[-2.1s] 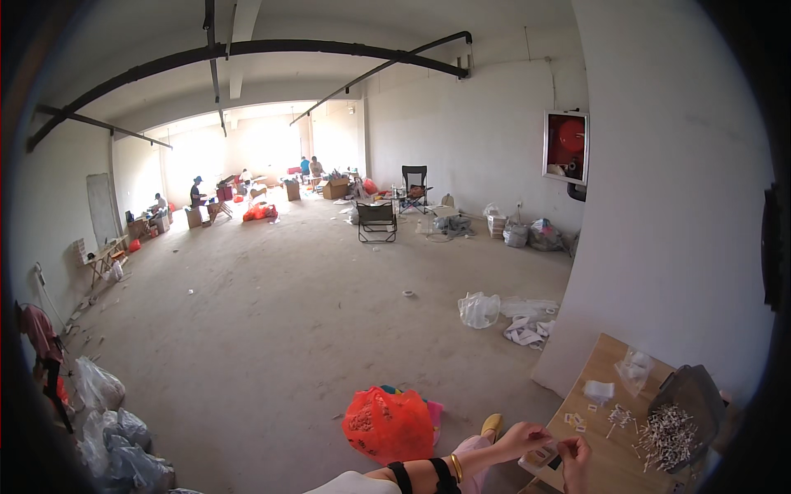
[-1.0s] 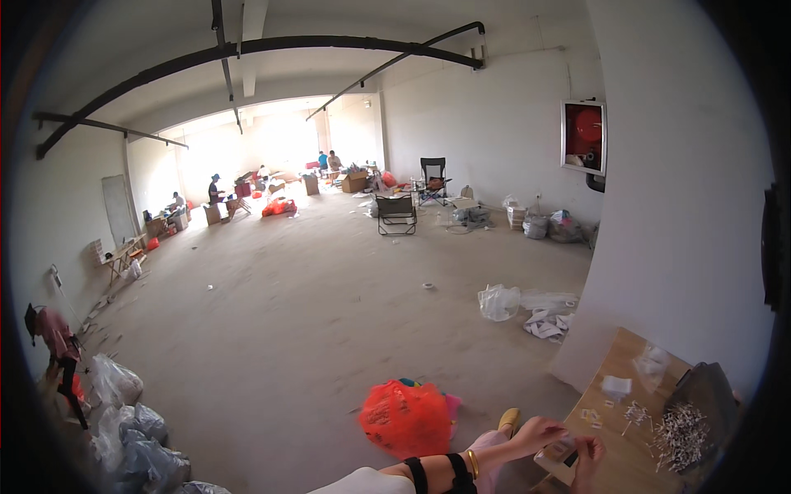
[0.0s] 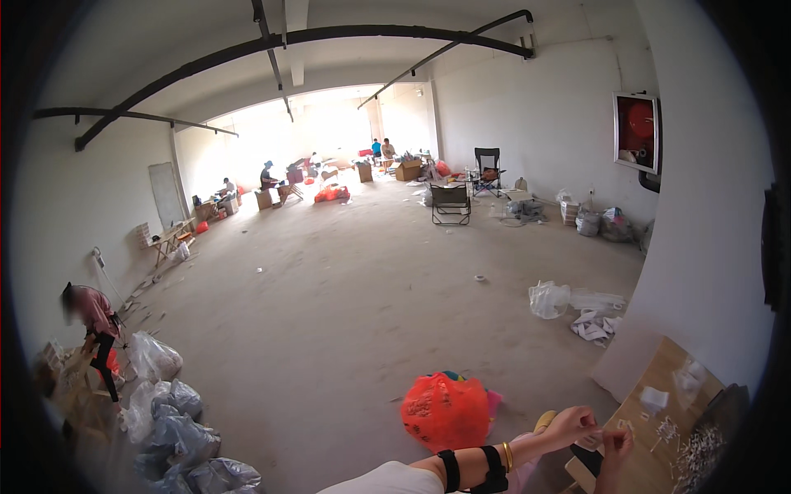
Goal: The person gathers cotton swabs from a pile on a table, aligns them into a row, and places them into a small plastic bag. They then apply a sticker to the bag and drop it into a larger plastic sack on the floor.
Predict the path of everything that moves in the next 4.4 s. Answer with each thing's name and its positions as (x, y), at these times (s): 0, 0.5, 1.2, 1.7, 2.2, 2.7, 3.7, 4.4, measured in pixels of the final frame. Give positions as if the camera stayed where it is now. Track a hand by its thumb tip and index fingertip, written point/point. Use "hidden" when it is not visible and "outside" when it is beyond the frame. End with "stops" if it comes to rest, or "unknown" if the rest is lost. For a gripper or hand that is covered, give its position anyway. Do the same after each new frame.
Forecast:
small clear plastic bag: (593, 438) (594, 441) (598, 463) (605, 481) (597, 488) (599, 479) (605, 455) (600, 447)
left hand: (595, 427)/(589, 424) (591, 426)/(588, 423) (601, 448)/(593, 447) (614, 474)/(607, 471) (609, 478)/(602, 476) (609, 483)/(603, 479) (606, 449)/(602, 445) (605, 437)/(600, 434)
right hand: (608, 434)/(611, 436) (613, 433)/(615, 439) (608, 457)/(608, 458) (608, 484)/(607, 489) (601, 489)/outside (610, 489)/outside (620, 444)/(614, 446) (614, 442)/(613, 440)

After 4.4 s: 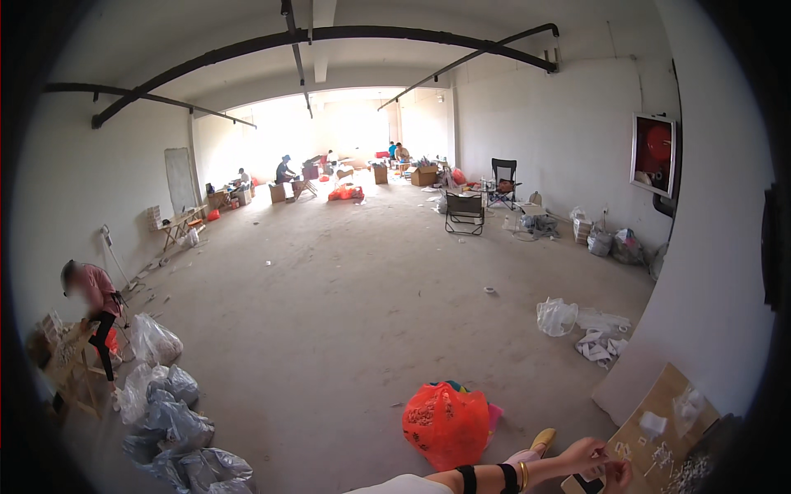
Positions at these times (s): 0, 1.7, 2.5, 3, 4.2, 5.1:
small clear plastic bag: (598, 468) (582, 469) outside outside hidden hidden
left hand: (604, 458)/(600, 455) (583, 456)/(577, 452) outside outside (554, 469)/(552, 470) (544, 450)/(541, 452)
right hand: (612, 464)/(612, 462) (595, 465)/(595, 466) outside outside unknown

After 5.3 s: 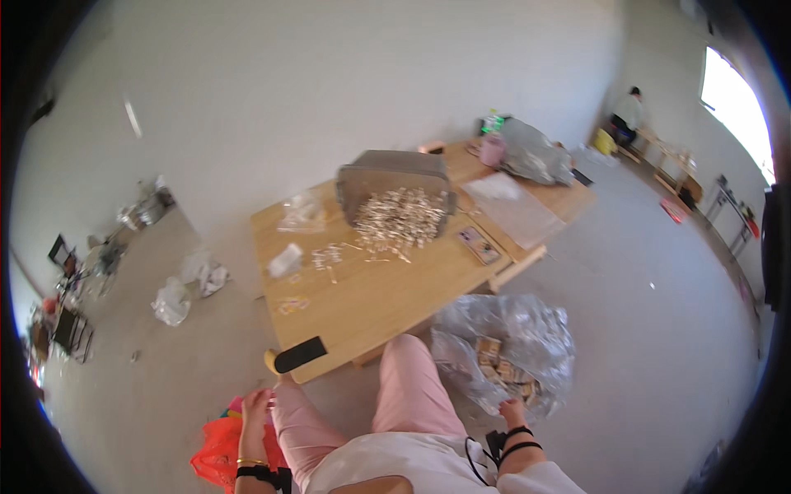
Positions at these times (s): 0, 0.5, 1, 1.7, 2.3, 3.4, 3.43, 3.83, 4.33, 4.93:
small clear plastic bag: hidden hidden hidden hidden (282, 265) (297, 360) (297, 359) (284, 368) (276, 370) (270, 381)
left hand: (267, 391)/(271, 392) (273, 388)/(277, 388) (275, 363)/(278, 362) (300, 299)/(294, 294) (302, 284)/(291, 272) (278, 350)/(272, 345) (281, 354)/(275, 350) (281, 374)/(282, 376) (266, 381)/(266, 383) (280, 391)/(240, 356)
right hand: (500, 403)/(500, 404) (493, 358)/(495, 361) (416, 305)/(422, 307) (375, 303)/(380, 303) (373, 304)/(378, 305) (313, 350)/(317, 351) (310, 352)/(314, 352) (285, 378)/(293, 371) (286, 373)/(290, 371) (281, 367)/(282, 368)

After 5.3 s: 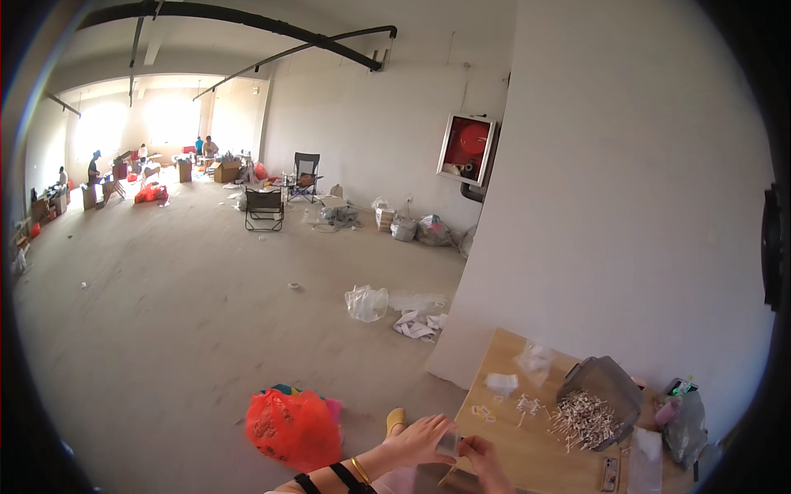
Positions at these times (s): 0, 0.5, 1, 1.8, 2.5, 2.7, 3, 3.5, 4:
small clear plastic bag: (447, 443) (443, 446) (415, 437) (439, 437) (434, 437) (434, 437) (434, 437) (435, 437) hidden
left hand: (454, 454)/(456, 425) (451, 457)/(449, 434) (414, 451)/(418, 433) (435, 453)/(442, 434) (455, 476)/(459, 450) unknown
right hand: (458, 445)/(458, 447) (451, 452)/(450, 455) (467, 458)/(465, 461) (486, 470)/(482, 473) (500, 468)/(496, 471) (508, 455)/(507, 457) (512, 430)/(515, 432) (519, 431)/(521, 430) (521, 417)/(526, 411)

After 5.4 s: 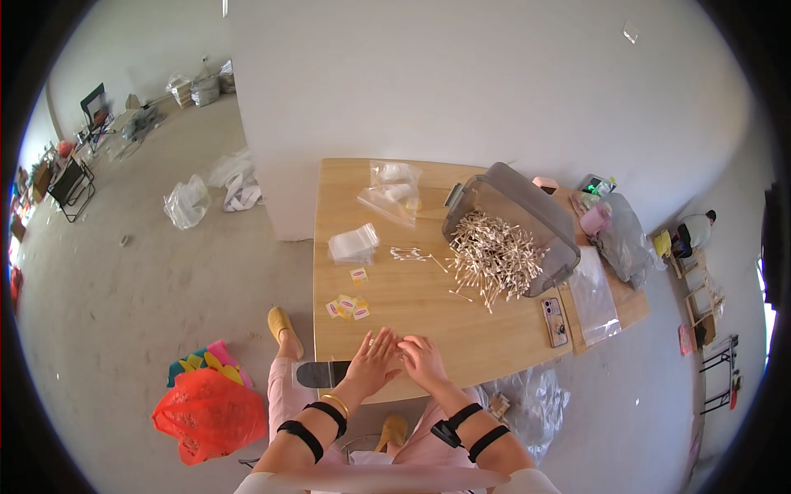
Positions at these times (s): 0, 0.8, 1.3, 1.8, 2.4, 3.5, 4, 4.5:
bunch of cotton swabs: (395, 350) (387, 353) (390, 362) stops
single cotton swab: (460, 295) (460, 295) (460, 295) (460, 295) (476, 297) (441, 318) (387, 344) hidden
left hand: (398, 371)/(394, 338) (397, 374)/(390, 339) (389, 380)/(385, 349) stops
right hand: (407, 354)/(402, 346) (433, 369)/(436, 353) (396, 369)/(400, 350) (438, 328)/(447, 310) (479, 309)/(483, 308) (445, 325)/(449, 317) (394, 343)/(391, 340) (414, 348)/(410, 341)

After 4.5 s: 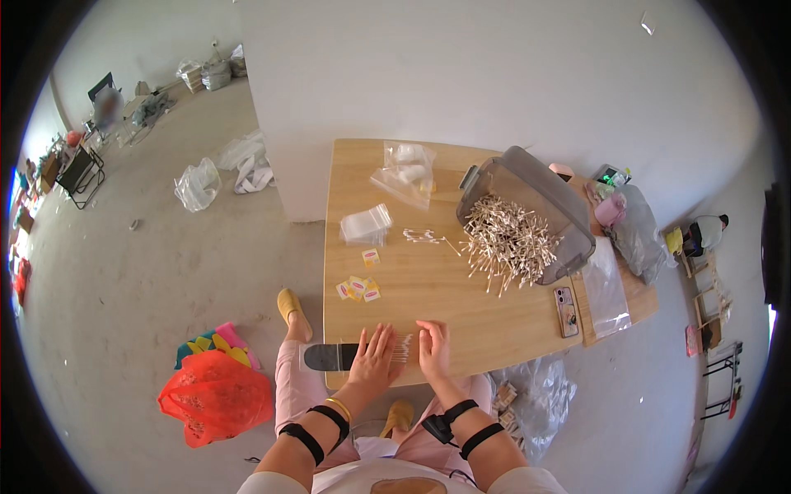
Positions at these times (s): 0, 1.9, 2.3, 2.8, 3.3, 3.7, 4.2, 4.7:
left hand: (403, 367)/(392, 332) (396, 370)/(382, 336) (386, 364)/(365, 329) (397, 364)/(393, 330) (394, 365)/(372, 329) (390, 369)/(375, 335) (342, 298)/(329, 287) (349, 297)/(336, 290)
right hand: (424, 332)/(420, 325) (427, 338)/(438, 313) (393, 365)/(408, 328) (411, 346)/(424, 318) (386, 364)/(400, 334) (383, 365)/(397, 333) (380, 367)/(398, 334) unknown

